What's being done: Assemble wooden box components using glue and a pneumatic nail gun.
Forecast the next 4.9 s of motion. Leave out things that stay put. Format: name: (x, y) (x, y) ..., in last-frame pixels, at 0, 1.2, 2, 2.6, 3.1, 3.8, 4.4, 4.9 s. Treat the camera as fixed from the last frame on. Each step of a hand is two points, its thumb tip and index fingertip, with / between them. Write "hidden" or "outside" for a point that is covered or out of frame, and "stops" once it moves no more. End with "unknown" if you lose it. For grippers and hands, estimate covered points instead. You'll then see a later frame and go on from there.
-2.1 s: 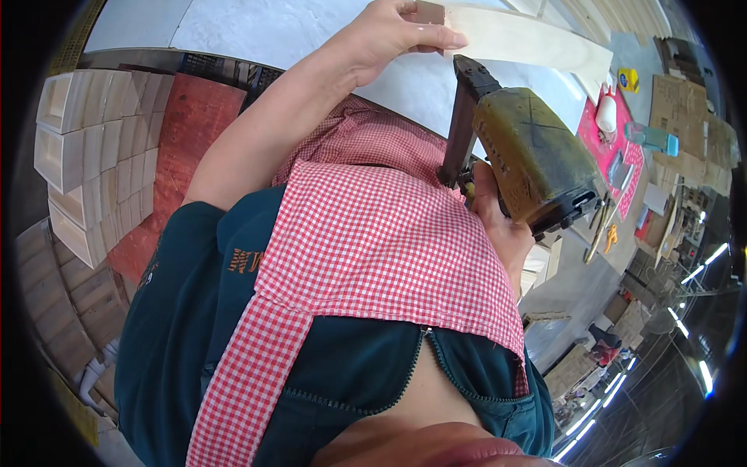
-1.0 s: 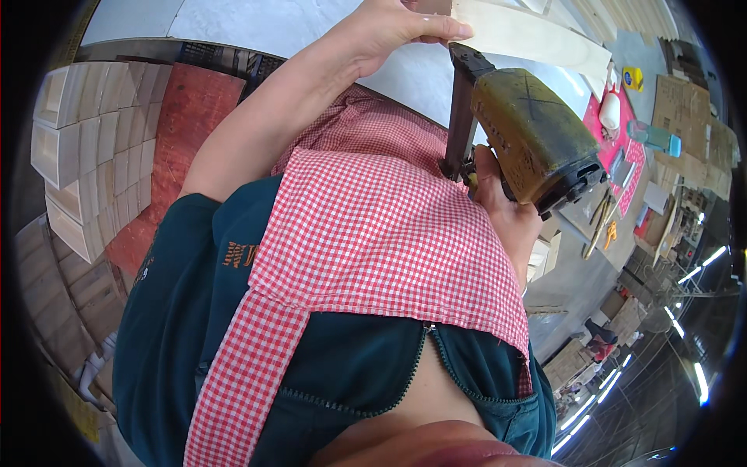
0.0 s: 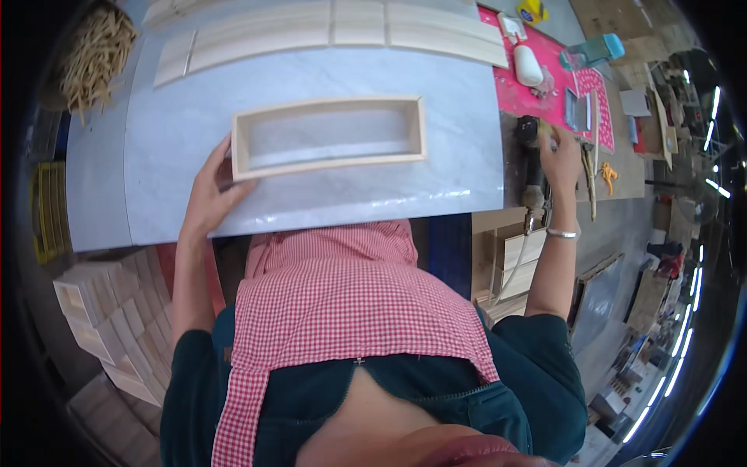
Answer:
pneumatic nail gun: (535, 158) (503, 182) stops
white glue bottle with red nozzle: (526, 64) (394, 124) (316, 131) (322, 99) (382, 102) (470, 120) (489, 146) (467, 175)
left hand: (250, 191)/(235, 135) (343, 181)/(348, 160) (349, 194)/(344, 170) (349, 197)/(343, 171) (346, 198)/(341, 175) (342, 198)/(338, 176) unknown
right hand: (541, 135)/(552, 128) (398, 138)/(425, 108) (303, 153)/(326, 106) (308, 115)/(335, 74) (367, 112)/(403, 80) (459, 124)/(497, 111) (481, 148)/(516, 139) (463, 182)/(490, 165)

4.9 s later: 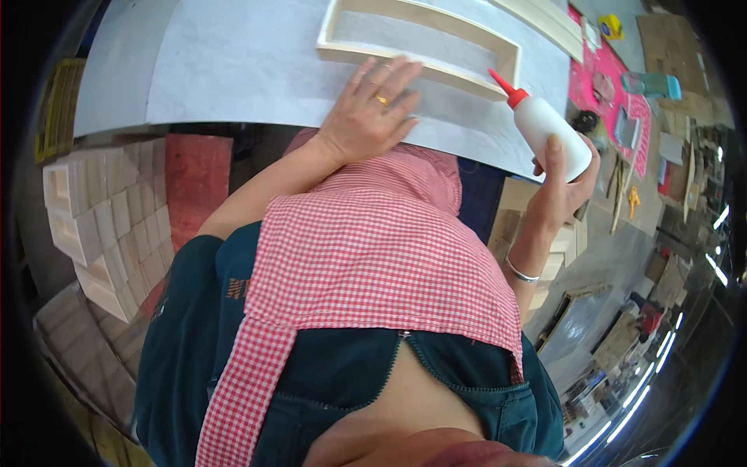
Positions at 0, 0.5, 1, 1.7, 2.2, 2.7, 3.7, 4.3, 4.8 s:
white glue bottle with red nozzle: (547, 134) (408, 69) (479, 99) (549, 144) (562, 151) (612, 106) hidden hidden hidden
thin wooden panel: hidden hidden hidden hidden hidden hidden (544, 237) (549, 236) (569, 259)
left hand: (413, 119)/(415, 97) (412, 126)/(412, 103) (415, 121)/(416, 99) (409, 120)/(410, 100) (405, 120)/(407, 99) (396, 128)/(402, 105) (388, 122)/(398, 96) (386, 122)/(399, 95) (394, 122)/(410, 97)
right hand: (548, 137)/(569, 133) (405, 77)/(446, 49) (475, 100)/(511, 87) (544, 142)/(572, 143) (557, 151)/(581, 155) (603, 107)/(616, 123) (547, 249)/(541, 264) (537, 222)/(533, 245) (563, 274)/(556, 277)

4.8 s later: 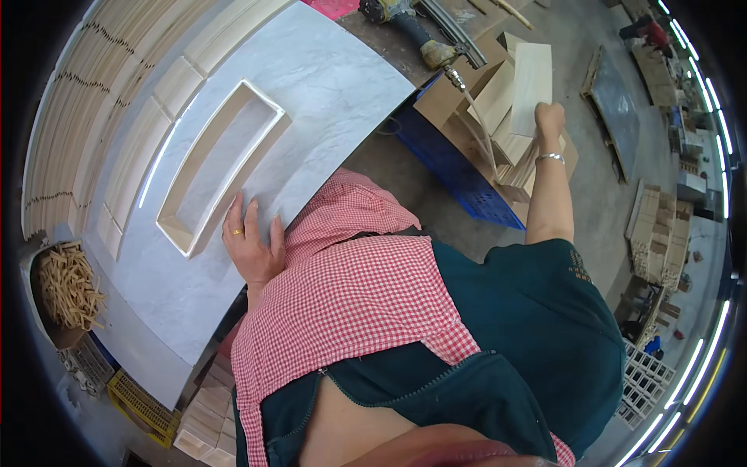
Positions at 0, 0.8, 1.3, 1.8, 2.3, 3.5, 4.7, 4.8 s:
thin wooden panel: (532, 88) (253, 206) (189, 193) (203, 179) (205, 173) (214, 167) (226, 171) (227, 172)
left hand: (275, 217)/(257, 198) (221, 265)/(231, 245) (181, 266)/(183, 249) (200, 246)/(192, 243) (195, 250)/(188, 250) (194, 255)/(187, 255) (208, 269)/(206, 268) (207, 270)/(206, 270)
right hand: (543, 103)/(543, 111) (304, 162)/(279, 131) (260, 137)/(195, 119) (259, 124)/(203, 106) (265, 121)/(215, 106) (288, 98)/(268, 79) (311, 120)/(314, 120) (309, 122)/(313, 120)

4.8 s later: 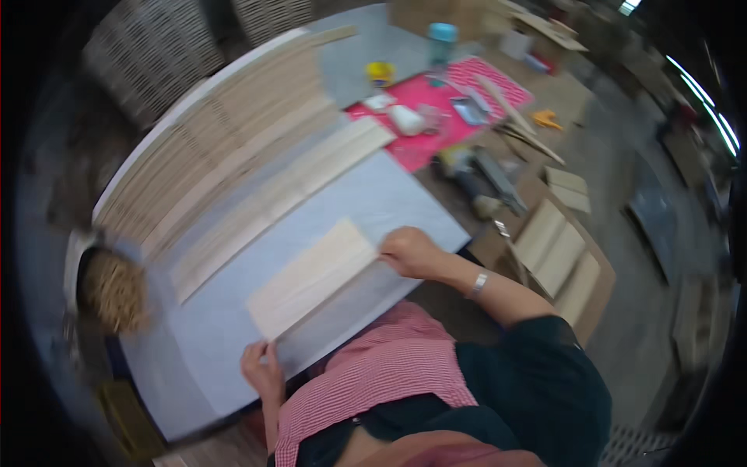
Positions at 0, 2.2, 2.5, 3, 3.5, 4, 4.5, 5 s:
left hand: (270, 349)/(269, 348) (255, 339)/(253, 341) (257, 340)/(255, 342) (258, 338)/(255, 339) (273, 356)/(265, 355) (362, 279)/(339, 263) stops
right hand: (384, 256)/(388, 256) (377, 252)/(381, 252) (377, 252)/(381, 251) (380, 246)/(389, 247) (400, 245)/(402, 243) (357, 216)/(362, 214) (353, 220)/(357, 224) (354, 220)/(360, 223)

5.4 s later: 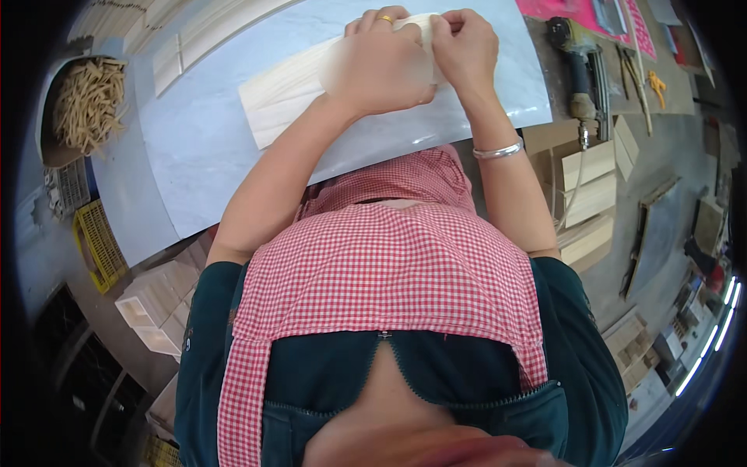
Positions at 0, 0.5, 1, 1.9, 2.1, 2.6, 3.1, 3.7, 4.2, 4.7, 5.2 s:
left hand: (423, 78)/(411, 51) (419, 85)/(404, 52) (424, 86)/(405, 50) (245, 116)/(252, 127) (252, 118)/(244, 122) (400, 100)/(394, 55) (408, 92)/(401, 56) (411, 89)/(398, 56) (415, 89)/(401, 59) (413, 85)/(400, 54) (430, 87)/(409, 51)
right hand: (436, 22)/(440, 27) (460, 53)/(459, 47) (462, 85)/(458, 80) (459, 82)/(458, 77) (460, 82)/(457, 76) (439, 38)/(443, 30) (426, 30)/(429, 32) (448, 44)/(449, 40) (460, 88)/(457, 82) (459, 86)/(459, 84) (569, 77)/(595, 66)

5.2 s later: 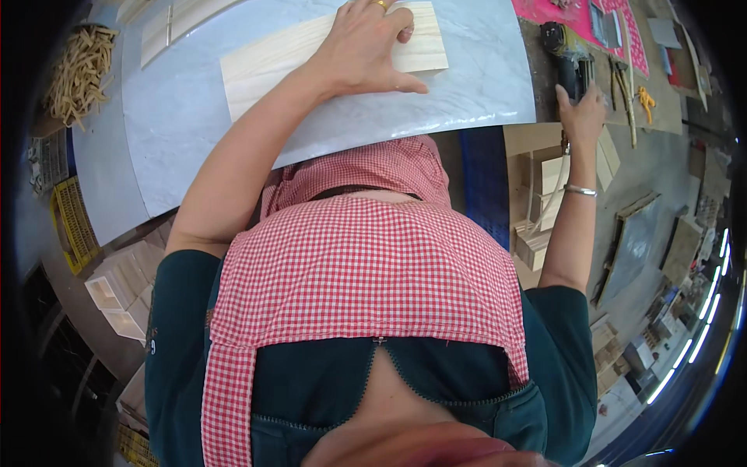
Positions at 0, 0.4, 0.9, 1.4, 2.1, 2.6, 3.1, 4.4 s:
pneumatic nail gun: (568, 64) (581, 61) (537, 109) (532, 96) (526, 63) (523, 28) (514, 11) (515, 63)
thin wooden panel: (333, 56) (337, 56) (335, 60) (333, 63) (334, 63) (335, 63) (334, 64) (369, 41)
left hand: (417, 75)/(401, 38) (431, 72)/(408, 44) (431, 74)/(412, 49) (429, 72)/(413, 48) unknown
right hand: (559, 83)/(586, 76) (570, 79)/(588, 81) (512, 137)/(523, 146) (508, 125)/(520, 132) (502, 90)/(518, 102) (502, 53)/(521, 73) (496, 30)/(522, 53) (494, 94)/(508, 108)

